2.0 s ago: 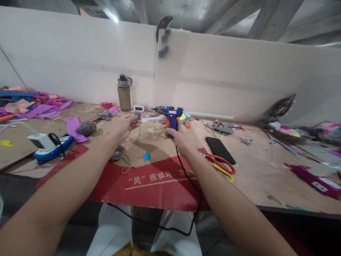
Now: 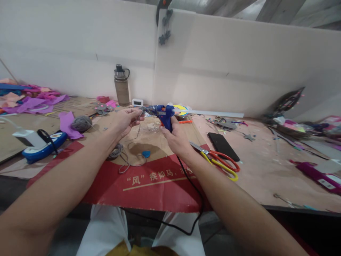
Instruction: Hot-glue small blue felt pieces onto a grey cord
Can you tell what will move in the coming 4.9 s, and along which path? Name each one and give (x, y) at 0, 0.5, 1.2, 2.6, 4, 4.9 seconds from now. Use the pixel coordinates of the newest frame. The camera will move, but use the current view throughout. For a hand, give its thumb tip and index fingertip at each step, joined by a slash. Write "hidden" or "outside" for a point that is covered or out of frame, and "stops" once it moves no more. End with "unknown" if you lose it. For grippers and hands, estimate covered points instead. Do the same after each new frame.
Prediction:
blue hot glue gun: (165, 114) (173, 116) (175, 129) stops
small grey felt piece: (142, 112) (136, 108) (147, 114) (152, 118) (148, 119) (151, 120)
left hand: (142, 111)/(142, 113) (137, 107)/(136, 108) (146, 114)/(146, 114) (152, 120)/(152, 121) (145, 120)/(146, 121) (153, 120)/(150, 125)
right hand: (162, 126)/(158, 116) (167, 125)/(170, 120) (146, 117)/(153, 114) (154, 118)/(154, 119) (152, 121)/(153, 123) (153, 121)/(154, 123)

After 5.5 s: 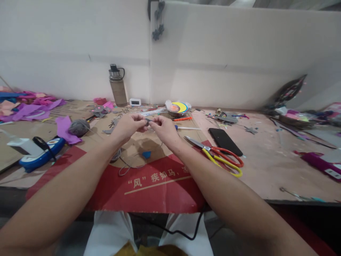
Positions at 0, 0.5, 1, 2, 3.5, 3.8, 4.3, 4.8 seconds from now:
blue hot glue gun: (175, 127) (175, 127) (166, 126) (155, 109) (156, 110) (166, 110) (172, 128) (179, 129)
small grey felt piece: (148, 122) (126, 103) (127, 106) (134, 109) (134, 110) (130, 110) (137, 108) (147, 114)
left hand: (148, 121)/(147, 122) (125, 105)/(124, 104) (125, 106)/(126, 107) (132, 108)/(133, 109) (133, 108)/(133, 110) (130, 107)/(130, 109) (136, 109)/(136, 109) (146, 114)/(145, 115)
right hand: (150, 122)/(151, 124) (142, 133)/(143, 140) (168, 130)/(168, 130) (156, 122)/(154, 112) (155, 123)/(153, 113) (162, 121)/(163, 115) (172, 121)/(176, 121) (147, 119)/(153, 114)

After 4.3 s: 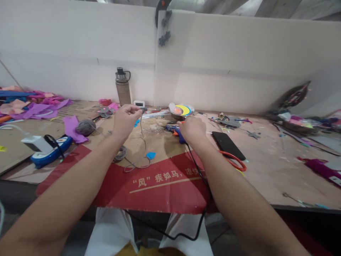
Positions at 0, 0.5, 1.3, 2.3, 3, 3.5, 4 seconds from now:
small grey felt piece: (143, 110) (152, 115) (155, 117) (155, 118) stops
left hand: (142, 111)/(142, 111) (151, 116)/(150, 117) (154, 117)/(153, 117) (154, 117)/(153, 120) (155, 119)/(154, 122) (157, 119)/(155, 122) (157, 122)/(155, 124)
right hand: (176, 123)/(180, 124) (153, 121)/(158, 116) (158, 118)/(157, 121) (157, 120)/(157, 124) (157, 120)/(157, 122) stops

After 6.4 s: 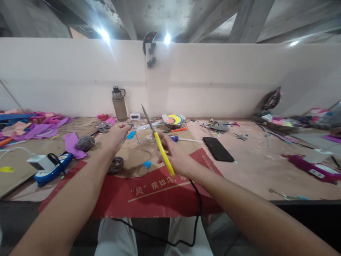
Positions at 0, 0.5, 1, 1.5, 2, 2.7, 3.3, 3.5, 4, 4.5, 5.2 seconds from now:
red and yellow scissors: (158, 142) (148, 148) (151, 146) (151, 144) (152, 143) (153, 142) (153, 142) (155, 142) (151, 155) (157, 156) (157, 156)
small grey felt piece: (131, 125) (130, 125) (135, 127) (135, 127) (135, 127) (136, 126) (136, 125) (131, 122) (137, 123) (155, 134) (154, 134)
loose grey cord: (124, 166) (123, 168) (124, 167) (124, 167) (124, 167) (124, 167) (125, 167) (124, 167) (126, 167) (130, 171) (130, 171)
left hand: (132, 126)/(129, 129) (134, 125)/(131, 128) (138, 128)/(135, 129) (136, 126)/(135, 129) (136, 124)/(136, 128) (137, 125)/(138, 128) (136, 124)/(137, 128) (130, 123)/(130, 124) (140, 124)/(138, 126) (155, 135)/(153, 138) (155, 136)/(154, 139)
right hand: (156, 152)/(151, 138) (148, 152)/(144, 146) (152, 148)/(148, 143) (153, 147)/(151, 140) (155, 147)/(153, 137) (156, 145)/(153, 137) (156, 145)/(153, 138) (156, 145)/(153, 142) (152, 150)/(152, 152) (157, 132)/(159, 137) (161, 131)/(162, 136)

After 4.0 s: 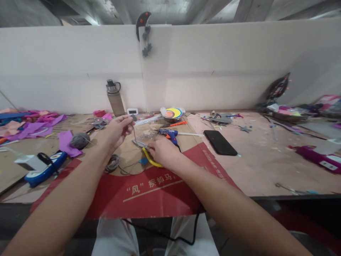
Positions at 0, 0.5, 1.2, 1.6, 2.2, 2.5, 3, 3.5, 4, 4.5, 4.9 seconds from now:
small grey felt piece: (131, 118) (151, 129) (150, 129) (151, 132) (151, 129) (150, 128) (149, 128) (152, 129) (152, 130) (151, 130) (152, 133)
left hand: (134, 119)/(132, 121) (151, 131)/(149, 134) (151, 131)/(149, 134) (152, 133)/(150, 135) (149, 127)/(149, 131) (146, 123)/(149, 130) (150, 129)/(148, 131) (152, 130)/(151, 132) (151, 130)/(150, 135) (152, 129)/(151, 133) (152, 131)/(150, 137)
right hand: (149, 147)/(149, 148) (153, 127)/(155, 132) (157, 126)/(159, 131) (154, 126)/(155, 130) (154, 126)/(154, 124) (153, 128)/(152, 125) (159, 125)/(156, 127) (154, 128)/(155, 133) (155, 126)/(156, 129) (156, 127)/(155, 128) (155, 132)/(153, 134)

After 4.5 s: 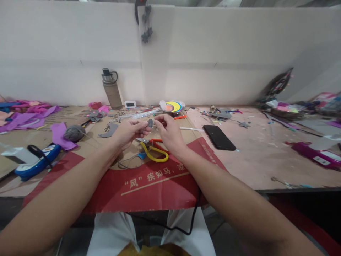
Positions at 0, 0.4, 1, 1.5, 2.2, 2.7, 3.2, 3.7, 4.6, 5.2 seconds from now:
left hand: (151, 122)/(149, 127) (151, 124)/(149, 130) (149, 122)/(146, 128) (153, 127)/(151, 131) (151, 127)/(148, 132) (151, 125)/(150, 128) (150, 126)/(148, 131) (152, 131)/(150, 135) (150, 132)/(150, 135) (147, 128)/(145, 131)
right hand: (155, 120)/(154, 122) (154, 125)/(152, 127) (159, 118)/(158, 118) (155, 122)/(155, 129) (157, 124)/(156, 125) (156, 120)/(157, 126) (154, 123)/(153, 124) (153, 128)/(151, 130) (153, 128)/(151, 130) (158, 123)/(158, 124)

